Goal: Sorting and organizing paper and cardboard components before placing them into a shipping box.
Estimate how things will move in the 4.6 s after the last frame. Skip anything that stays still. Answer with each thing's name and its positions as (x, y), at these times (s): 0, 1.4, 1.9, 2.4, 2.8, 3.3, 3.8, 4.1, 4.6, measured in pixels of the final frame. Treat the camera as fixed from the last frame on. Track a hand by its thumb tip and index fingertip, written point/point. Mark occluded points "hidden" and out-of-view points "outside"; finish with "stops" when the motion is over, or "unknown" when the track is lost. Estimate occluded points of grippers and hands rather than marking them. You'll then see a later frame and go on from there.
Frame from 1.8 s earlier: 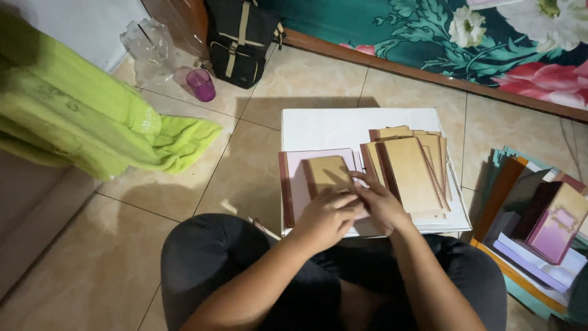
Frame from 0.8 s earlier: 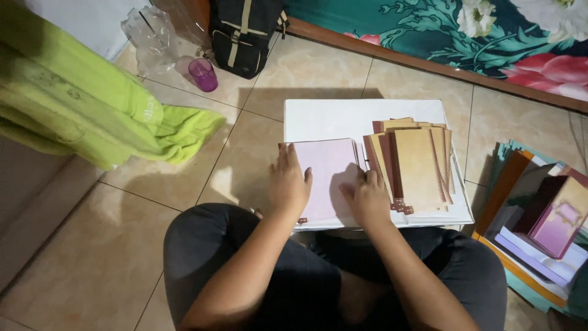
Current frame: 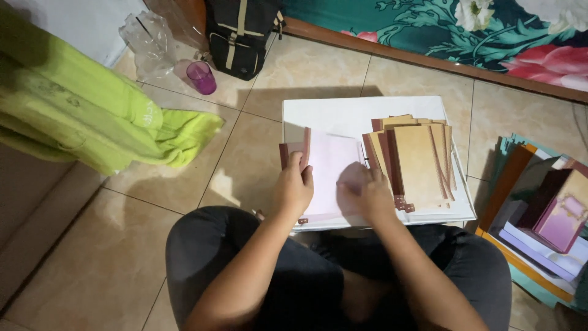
tan and pink folding card: (331, 173) (359, 182) (337, 189) (322, 182) (318, 193) (390, 167) (414, 150) stops
left hand: (309, 170)/(302, 158) (340, 183)/(337, 162) (342, 190)/(326, 165) (331, 188)/(329, 164) (347, 231)/(328, 183) (362, 200)/(359, 174) (321, 181)/(293, 158) (307, 176)/(289, 160) (304, 179)/(283, 164)
right hand: (340, 188)/(364, 168) (368, 196)/(376, 171) (360, 215)/(353, 196) (348, 209)/(343, 180) (348, 209)/(346, 202) (406, 169)/(396, 169) (357, 193)/(370, 171) (347, 200)/(361, 179) (346, 204)/(359, 181)

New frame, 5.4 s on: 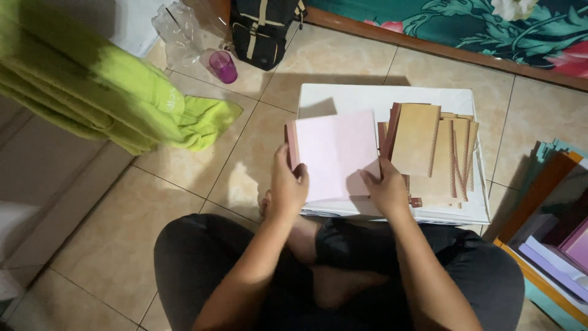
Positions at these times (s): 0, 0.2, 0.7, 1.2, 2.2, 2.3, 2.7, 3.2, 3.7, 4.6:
tan and pink folding card: (334, 156) (335, 162) (313, 158) (316, 169) (434, 150) (430, 153) (430, 153) (430, 153) (430, 153) hidden
tan and pink folding card: hidden hidden (331, 158) (331, 158) (331, 158) (331, 158) (324, 158) (307, 164) (314, 166) (412, 159)
left hand: (303, 163)/(285, 142) (330, 177)/(333, 166) (322, 174)/(322, 152) (322, 177)/(319, 153) (317, 171)/(284, 153) (313, 175)/(287, 153) (299, 173)/(291, 171) (299, 162)/(293, 132) (320, 184)/(321, 164) (361, 207)/(352, 167)
right hand: (360, 174)/(376, 161) (358, 174)/(368, 160) (331, 195)/(331, 180) (356, 213)/(346, 195) (386, 171)/(397, 162) (354, 188)/(364, 171) (362, 175)/(372, 154) (321, 206)/(325, 178) (327, 167)/(326, 135) (427, 176)/(426, 170)

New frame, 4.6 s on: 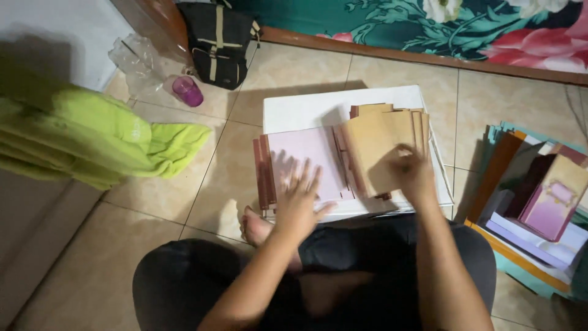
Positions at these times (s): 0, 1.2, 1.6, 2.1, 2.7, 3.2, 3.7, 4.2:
tan and pink folding card: (303, 162) (294, 166) (309, 162) (294, 155) (297, 163) (311, 198) (340, 180) (392, 152)
left hand: (334, 206)/(320, 169) (270, 177)/(255, 159) (280, 178)/(276, 177) (281, 165)/(273, 136) (304, 168)/(299, 149) (333, 242)/(311, 191) (357, 222)/(349, 183) (293, 190)/(260, 179)
right hand: (390, 169)/(389, 164) (319, 185)/(331, 164) (340, 174)/(348, 159) (311, 194)/(310, 177) (307, 157)/(308, 133) (330, 203)/(332, 188) (363, 198)/(360, 168) (360, 178)/(375, 160)

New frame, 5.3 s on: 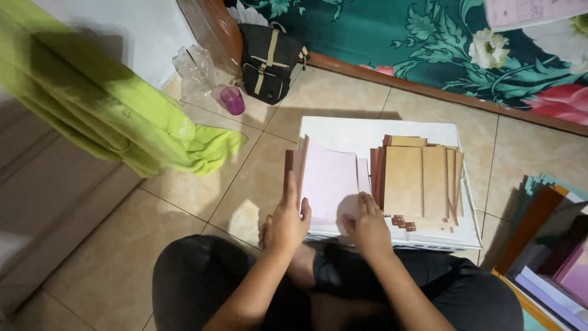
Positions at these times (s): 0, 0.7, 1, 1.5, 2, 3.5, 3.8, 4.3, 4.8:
tan and pink folding card: (328, 183) (320, 194) (310, 193) (310, 199) (376, 184) (430, 185) (430, 185) (430, 185) hidden
tan and pink folding card: hidden (318, 171) (318, 171) (318, 171) (318, 171) (306, 190) (309, 191) (335, 211) (428, 182)
left hand: (304, 202)/(290, 172) (302, 186)/(299, 172) (316, 197)/(311, 180) (314, 202)/(308, 182) (350, 237)/(343, 195) (315, 213)/(320, 198) (320, 215)/(323, 196) (332, 241)/(332, 210) (313, 194)/(283, 179)
right hand: (344, 219)/(361, 197) (329, 236)/(336, 214) (329, 211)/(325, 192) (345, 239)/(333, 218) (390, 219)/(399, 185) (328, 219)/(329, 198) (324, 202)/(326, 177) (358, 208)/(362, 213) (438, 197)/(459, 183)

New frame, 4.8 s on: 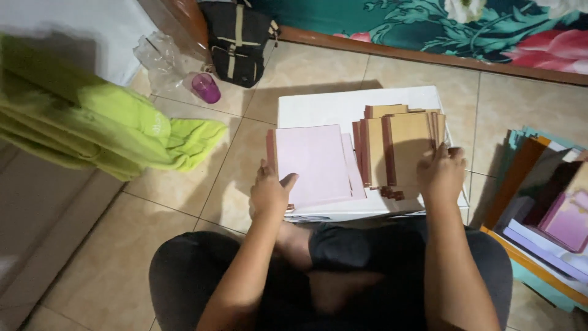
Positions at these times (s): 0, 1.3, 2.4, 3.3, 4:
tan and pink folding card: (409, 149) (382, 152) (382, 152) hidden hidden
tan and pink folding card: (311, 165) (293, 168) (289, 181) (408, 148) (394, 150)
tan and pink folding card: hidden hidden (306, 164) (306, 164) (292, 166)
left hand: (297, 177)/(265, 165) (295, 195)/(282, 176) (304, 199)/(291, 175) (295, 180)/(264, 166) (262, 175)/(259, 179)
right hand: (422, 163)/(441, 146) (323, 186)/(324, 173) (329, 205)/(324, 188) (380, 164)/(393, 144) (333, 184)/(342, 163)

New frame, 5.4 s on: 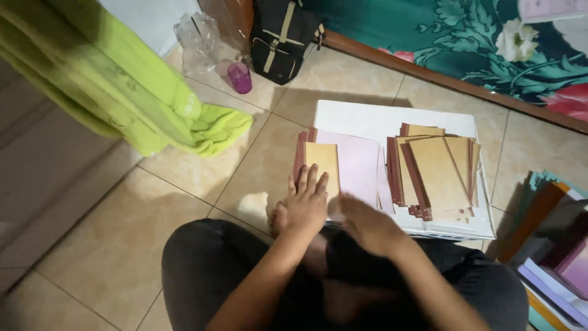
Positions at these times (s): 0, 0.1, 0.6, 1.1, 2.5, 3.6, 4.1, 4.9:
tan and pink folding card: (322, 174) (325, 174) (388, 200) (492, 176) (485, 174) stops
tan and pink folding card: (356, 168) (356, 168) (356, 168) (356, 168) (340, 171) (347, 205) (451, 178) (431, 172)
tan and pink folding card: hidden hidden hidden hidden (382, 161) (382, 161) (382, 161) (343, 156)
left hand: (326, 194)/(328, 174) (327, 194)/(328, 173) (349, 227)/(355, 197) (330, 180)/(295, 160) (319, 185)/(324, 167) (350, 234)/(339, 202) (327, 182)/(298, 160) (314, 179)/(301, 156)
right hand: (344, 225)/(342, 200) (343, 225)/(347, 220) (372, 212)/(367, 194) (467, 192)/(480, 175) (337, 216)/(343, 193) (372, 212)/(368, 202) (453, 199)/(481, 181) (368, 183)/(377, 164)

